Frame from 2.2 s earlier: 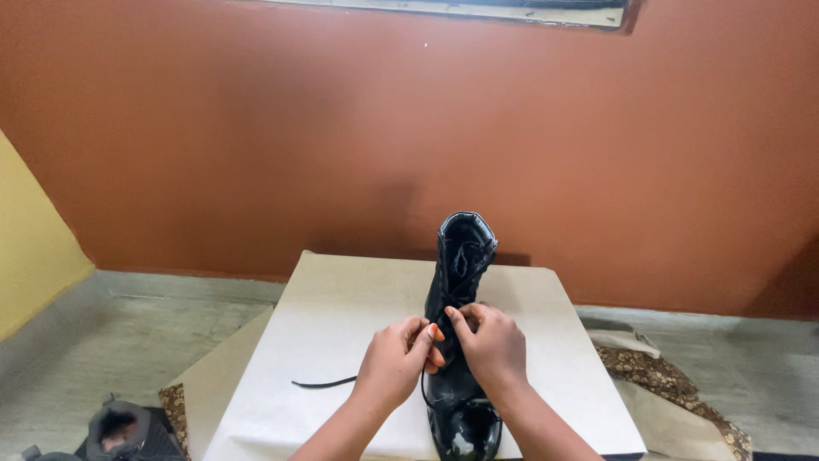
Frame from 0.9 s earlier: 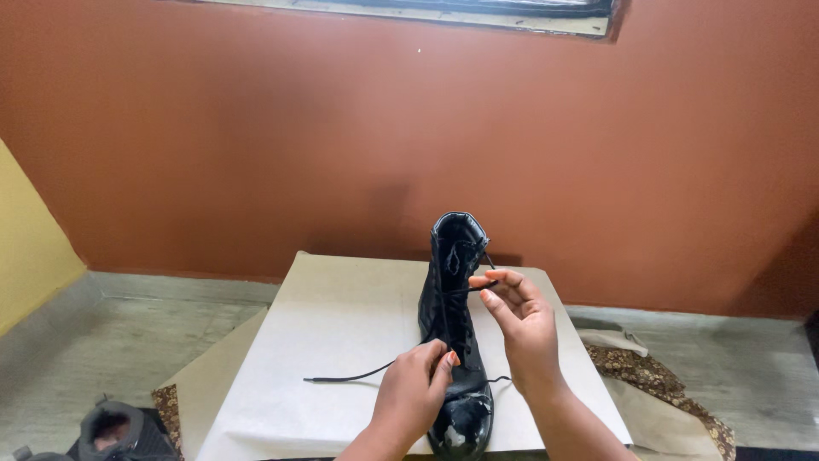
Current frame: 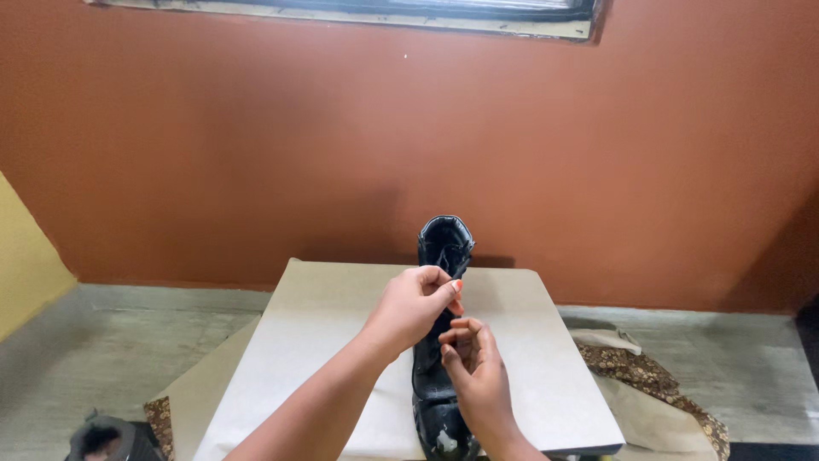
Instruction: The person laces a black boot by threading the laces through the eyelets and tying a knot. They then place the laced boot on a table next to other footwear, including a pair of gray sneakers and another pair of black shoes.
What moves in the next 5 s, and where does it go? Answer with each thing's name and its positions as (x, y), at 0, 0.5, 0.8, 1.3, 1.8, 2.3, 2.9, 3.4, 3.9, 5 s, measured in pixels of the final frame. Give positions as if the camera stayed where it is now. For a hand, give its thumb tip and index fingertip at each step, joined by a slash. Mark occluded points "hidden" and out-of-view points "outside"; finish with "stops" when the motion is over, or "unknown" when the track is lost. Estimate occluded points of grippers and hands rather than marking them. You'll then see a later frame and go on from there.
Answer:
left hand: (456, 286)/(452, 297) (433, 294)/(407, 320) (417, 276)/(427, 280) (377, 272)/(389, 275) (333, 324)/(326, 336) (431, 305)/(437, 266) (453, 296)/(449, 292) (452, 309)/(442, 311) (459, 305)/(451, 309) (461, 303)/(455, 307)
right hand: (437, 345)/(442, 322) (430, 356)/(433, 353) (437, 353)/(436, 352) (439, 353)/(440, 351) (444, 354)/(442, 353) (461, 345)/(456, 343) (463, 267)/(462, 269) (499, 279)/(487, 250) (506, 292)/(484, 277) (479, 329)/(470, 310)

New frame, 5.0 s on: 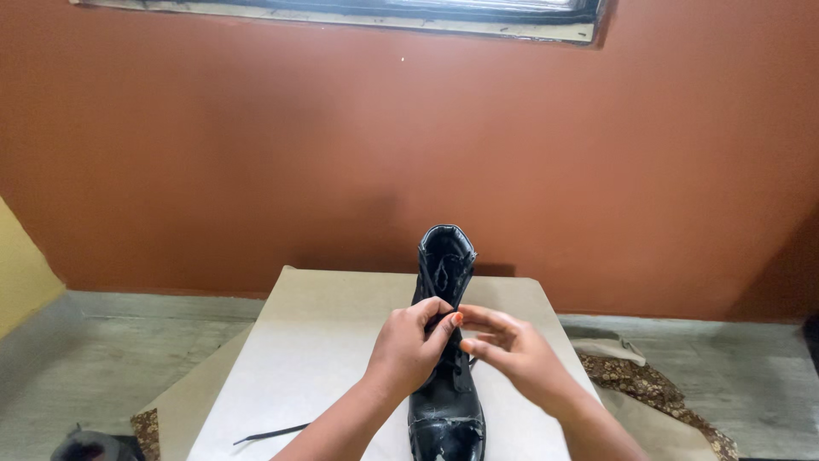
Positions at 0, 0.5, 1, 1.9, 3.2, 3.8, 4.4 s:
left hand: (456, 316)/(451, 319) (404, 289)/(402, 279) (390, 279)/(393, 276) (408, 320)/(411, 323) (450, 314)/(432, 306) (458, 308)/(457, 307) (454, 314)/(457, 309)
right hand: (476, 342)/(466, 320) (528, 286)/(519, 295) (543, 290)/(535, 297) (510, 354)/(499, 360) (488, 298)/(514, 289) (471, 309)/(465, 302) (477, 298)/(466, 295)

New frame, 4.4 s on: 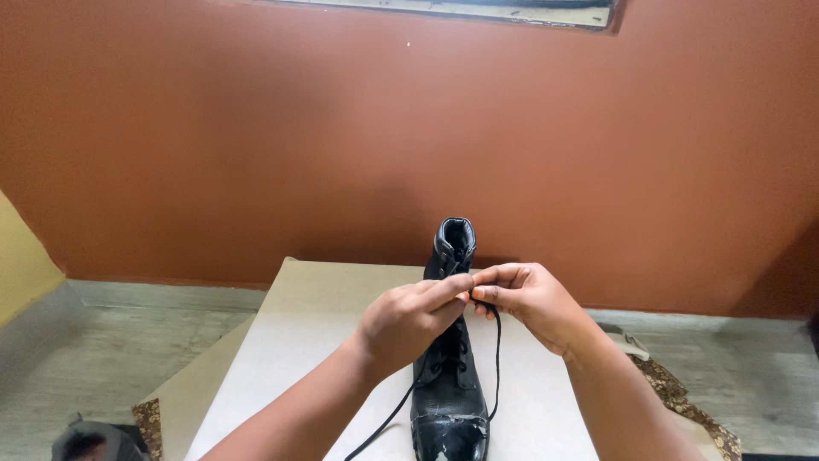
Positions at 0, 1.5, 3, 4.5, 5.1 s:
left hand: (456, 306)/(459, 301) (430, 315)/(419, 313) (415, 295)/(426, 300) (441, 309)/(449, 300) (455, 307)/(459, 291)
right hand: (480, 290)/(468, 287) (517, 304)/(513, 302) (505, 304)/(491, 308) (486, 300)/(491, 289) (463, 309)/(459, 296)

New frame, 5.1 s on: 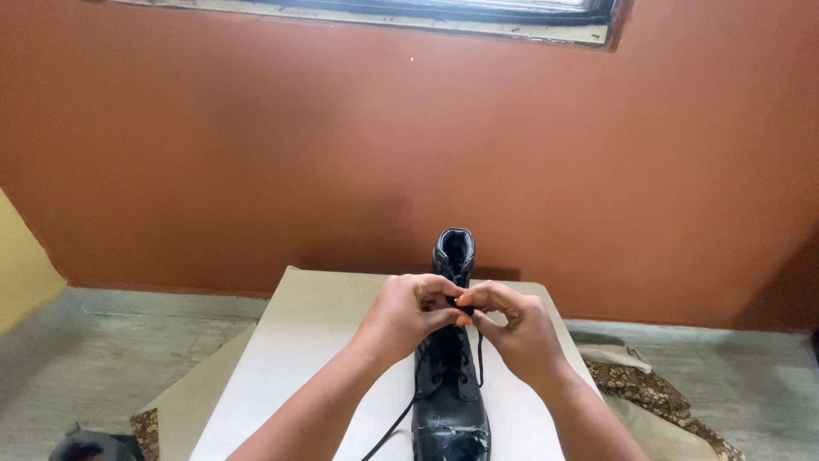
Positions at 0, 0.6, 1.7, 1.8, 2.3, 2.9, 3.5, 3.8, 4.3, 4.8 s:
black lace-up boot: (449, 351) (450, 348) (453, 350) (452, 350) (451, 349) (452, 351) (450, 344) (453, 348) (454, 345) (497, 355)
left hand: (461, 312)/(464, 296) (455, 310)/(456, 299) (456, 327)/(466, 320) (455, 328)/(464, 321) (454, 330)/(463, 321) (381, 272)/(393, 262) (416, 308)/(415, 296) (432, 348)/(414, 329) (457, 375)/(415, 338) (496, 413)/(453, 361)
right hand: (468, 315)/(465, 301) (476, 300)/(470, 298) (494, 320)/(483, 310) (487, 334)/(471, 321) (483, 329)/(476, 322) (547, 260)/(544, 263) (501, 299)/(496, 295) (489, 352)/(485, 335) (468, 371)/(476, 352) (513, 387)/(522, 353)

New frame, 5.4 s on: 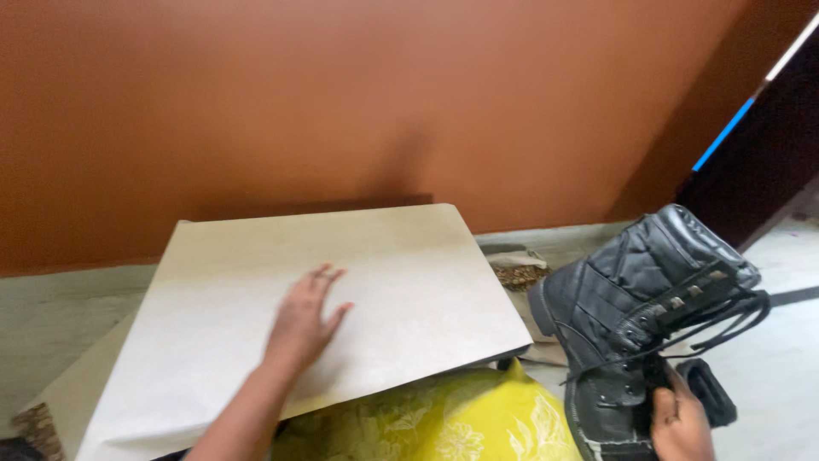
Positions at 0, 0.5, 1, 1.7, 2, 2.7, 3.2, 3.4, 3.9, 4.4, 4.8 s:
black lace-up boot: (633, 333) outside outside outside (678, 452) outside (682, 454) (694, 443) (776, 377) (600, 145) (220, 128)
black lace-up boot: (704, 392) (704, 392) (704, 392) (704, 392) (704, 392) (704, 392) (650, 413) (648, 415) (704, 390) (604, 256) (267, 228)
left hand: (352, 305)/(339, 270) (261, 309)/(248, 296) (239, 309)/(230, 302) (240, 317)/(229, 305) (232, 316)/(223, 311) (239, 315)/(231, 306) (248, 322)/(239, 310) (258, 317)/(249, 304) (262, 321)/(251, 298) (268, 303)/(250, 277) (247, 307)/(181, 205)
right hand: (667, 385)/(663, 359) outside outside outside outside (720, 389)/(733, 378) (666, 393)/(691, 359) (671, 396)/(684, 365) (737, 381)/(748, 333) (671, 155)/(648, 110) (295, 124)/(248, 83)

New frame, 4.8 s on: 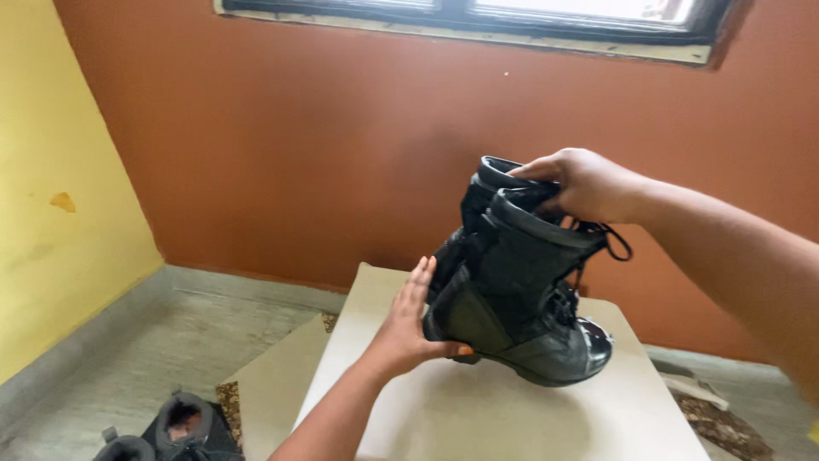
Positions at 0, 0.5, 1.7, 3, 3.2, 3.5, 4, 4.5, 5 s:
black lace-up boot: (493, 211) (411, 246) (403, 241) (404, 261) stops
black lace-up boot: (518, 295) (389, 278) (381, 277) (375, 286) stops
pair of gray sneakers: (169, 442) (169, 442) (169, 442) (169, 442) (169, 442) (169, 442) outside outside outside
left hand: (464, 355)/(424, 259) (354, 330)/(333, 261) (320, 264)/(330, 281) (228, 319)/(245, 319) (151, 377)/(173, 375) outside outside/(137, 425) outside/(157, 429) (147, 413)/(114, 388)
right hand: (539, 214)/(506, 179) (384, 222)/(359, 192) (471, 259)/(463, 263) (524, 350)/(514, 328) (562, 392)/(550, 371) (538, 387)/(538, 369) (538, 388)/(541, 368) (549, 394)/(552, 375) (556, 407)/(552, 391)

